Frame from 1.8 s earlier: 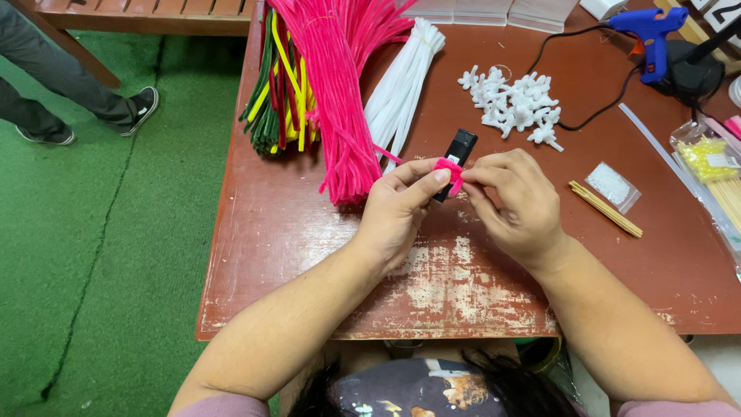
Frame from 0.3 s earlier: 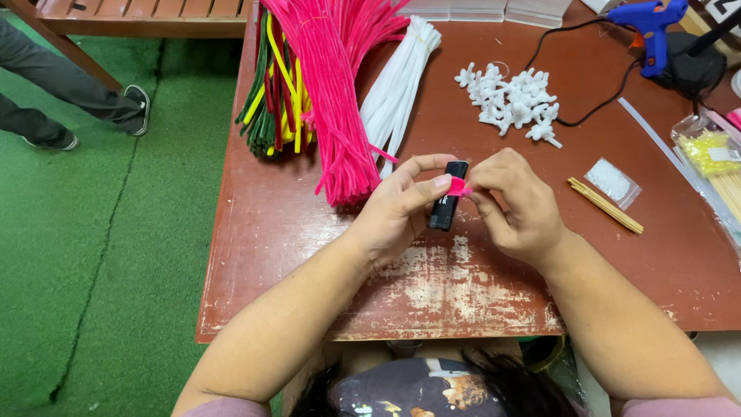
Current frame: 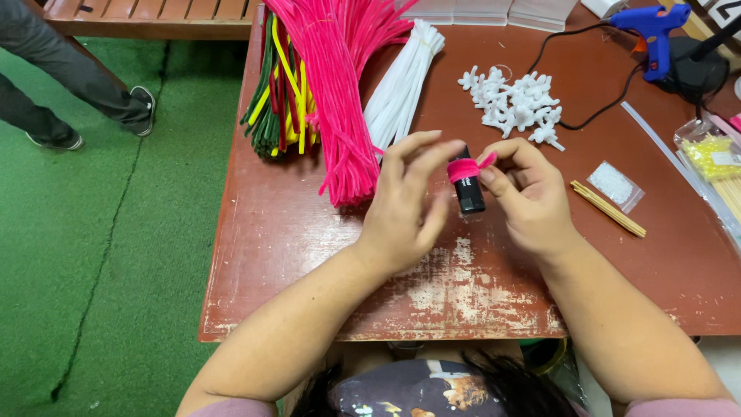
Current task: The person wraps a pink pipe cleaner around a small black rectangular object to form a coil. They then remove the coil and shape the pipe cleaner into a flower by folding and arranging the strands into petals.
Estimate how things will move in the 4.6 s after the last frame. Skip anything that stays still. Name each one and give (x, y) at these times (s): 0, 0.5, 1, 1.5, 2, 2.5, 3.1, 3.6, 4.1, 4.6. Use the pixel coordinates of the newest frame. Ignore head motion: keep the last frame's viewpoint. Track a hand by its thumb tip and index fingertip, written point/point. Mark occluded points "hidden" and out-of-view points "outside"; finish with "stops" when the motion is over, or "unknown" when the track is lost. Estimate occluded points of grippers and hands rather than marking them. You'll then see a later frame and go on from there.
coiled pink pipe cleaner: (465, 169) (463, 185) (455, 165) (461, 164) (480, 187) (486, 203) (468, 206) (443, 187) (460, 182) (464, 180)
small black rectangular tube: (465, 181) (453, 174) (441, 159) (454, 156) (482, 179) (484, 194) (489, 174) (474, 192) (456, 211) (456, 211)
left hand: (447, 185)/(457, 141) (455, 183)/(457, 170) (439, 164)/(440, 150) (448, 171)/(452, 160) (475, 220)/(469, 146) (475, 247)/(484, 186) (469, 217)/(468, 189) (440, 191)/(441, 169) (460, 190)/(455, 174) (464, 191)/(462, 184)
right hand: (485, 169)/(483, 163) (475, 182)/(474, 180) (457, 193)/(465, 160) (467, 188)/(474, 165) (510, 148)/(481, 148) (516, 165)/(479, 162) (520, 154)/(485, 152) (478, 160)/(471, 164) (466, 172)/(465, 163) (466, 173)/(473, 159)

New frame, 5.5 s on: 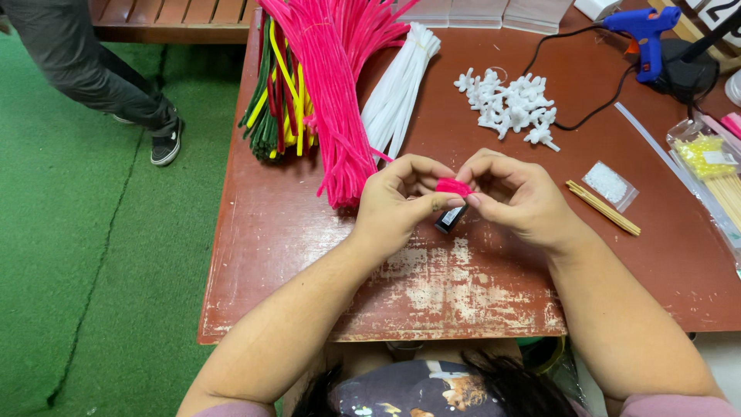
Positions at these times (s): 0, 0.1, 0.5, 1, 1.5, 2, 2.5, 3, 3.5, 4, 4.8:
coiled pink pipe cleaner: (453, 188) (452, 189) (459, 192) (454, 184) (449, 170) (448, 171) (448, 170) (448, 175) (449, 178) stops
left hand: (461, 200)/(451, 172) (459, 202)/(447, 178) (460, 205)/(453, 182) (452, 188)/(449, 178) (448, 176)/(442, 167) (447, 176)/(436, 172) (447, 177)/(439, 171) (448, 180)/(442, 175) (443, 180)/(437, 173) (443, 180)/(437, 173) (452, 184)/(454, 177)
right hand: (462, 197)/(459, 185) (461, 200)/(458, 188) (465, 200)/(462, 195) (460, 192)/(454, 183) (456, 174)/(465, 168) (456, 175)/(459, 171) (456, 174)/(459, 167) (461, 175)/(467, 176) (469, 176)/(476, 176) (466, 181)/(470, 174) (462, 181)/(464, 187)

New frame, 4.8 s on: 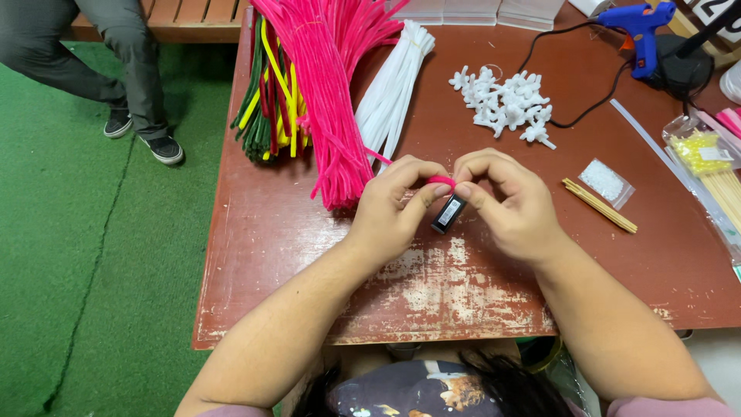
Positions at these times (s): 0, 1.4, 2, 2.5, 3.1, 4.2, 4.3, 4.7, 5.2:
coiled pink pipe cleaner: (441, 182) (450, 193) (447, 187) (447, 186) (436, 173) (453, 193) (456, 195) (438, 172) (445, 173)
left hand: (447, 185)/(449, 177) (452, 190)/(457, 189) (447, 189)/(449, 185) (447, 186)/(448, 180) (440, 176)/(438, 171) (446, 190)/(453, 183) (445, 191)/(455, 185) (440, 177)/(440, 167) (447, 184)/(436, 143)
right hand: (457, 182)/(460, 188) (466, 191)/(466, 188) (462, 187)/(462, 181) (460, 189)/(462, 187) (459, 180)/(460, 164) (463, 189)/(462, 197) (464, 189)/(461, 199) (458, 191)/(465, 164) (463, 179)/(469, 173)

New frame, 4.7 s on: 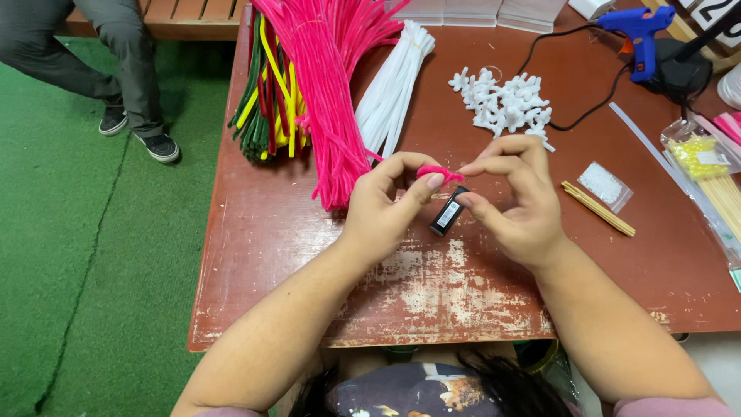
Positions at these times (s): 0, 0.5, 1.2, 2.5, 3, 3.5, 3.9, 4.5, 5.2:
coiled pink pipe cleaner: (438, 174) (446, 175) (445, 177) (450, 197) (450, 185) stops
left hand: (440, 179)/(440, 169) (448, 185)/(436, 144) (454, 187)/(449, 159) (452, 202)/(456, 181) (453, 194)/(457, 165) (454, 194)/(459, 172) (449, 188)/(454, 165) (450, 188)/(449, 163) (449, 190)/(450, 171)
right hand: (458, 193)/(466, 166) (463, 180)/(470, 174) (452, 189)/(459, 167) (464, 202)/(473, 200) (451, 193)/(462, 180) (455, 186)/(464, 181) (459, 179)/(464, 173) (457, 189)/(462, 178) (455, 183)/(457, 173)

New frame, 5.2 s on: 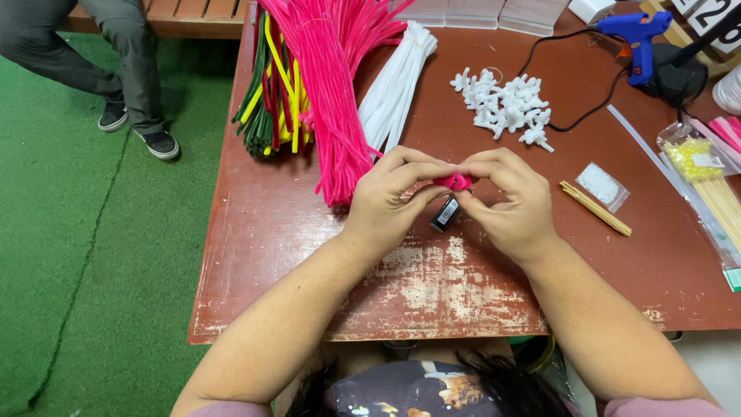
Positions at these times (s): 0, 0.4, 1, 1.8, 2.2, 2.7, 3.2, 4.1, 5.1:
left hand: (450, 187)/(451, 169) (442, 179)/(443, 159) (443, 182)/(443, 156) (446, 182)/(448, 167) (447, 184)/(449, 169) (444, 182)/(445, 160) (450, 185)/(446, 165) (442, 182)/(446, 166) (439, 173)/(434, 155)
right hand: (455, 181)/(457, 171) (457, 178)/(457, 167) (455, 183)/(459, 161) (448, 186)/(451, 172) (449, 190)/(451, 177) (456, 187)/(457, 174) (455, 186)/(460, 173) (451, 192)/(455, 174) (456, 184)/(472, 152)

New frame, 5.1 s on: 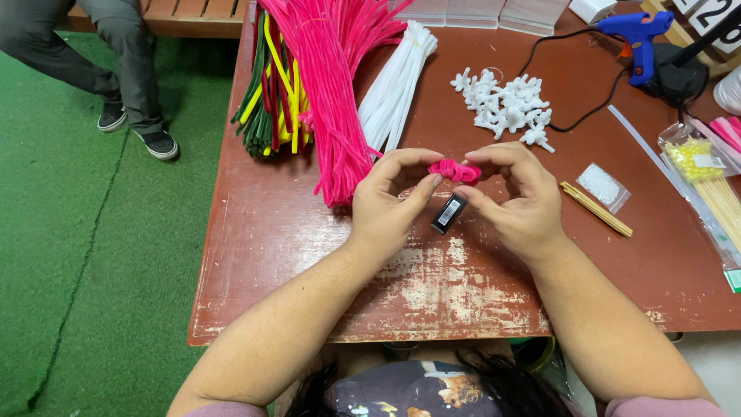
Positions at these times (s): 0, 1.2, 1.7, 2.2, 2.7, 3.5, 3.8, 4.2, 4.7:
left hand: (440, 174)/(436, 155) (451, 183)/(450, 157) (449, 184)/(450, 160) (451, 186)/(450, 155) (443, 179)/(442, 159) (441, 185)/(450, 167) (441, 185)/(450, 168) (437, 182)/(445, 163) (438, 184)/(446, 159)
right hand: (457, 184)/(473, 153) (455, 184)/(464, 163) (455, 186)/(465, 169) (456, 185)/(467, 167) (462, 176)/(468, 161) (453, 192)/(456, 177) (454, 189)/(457, 181) (455, 186)/(455, 177) (454, 182)/(459, 168)

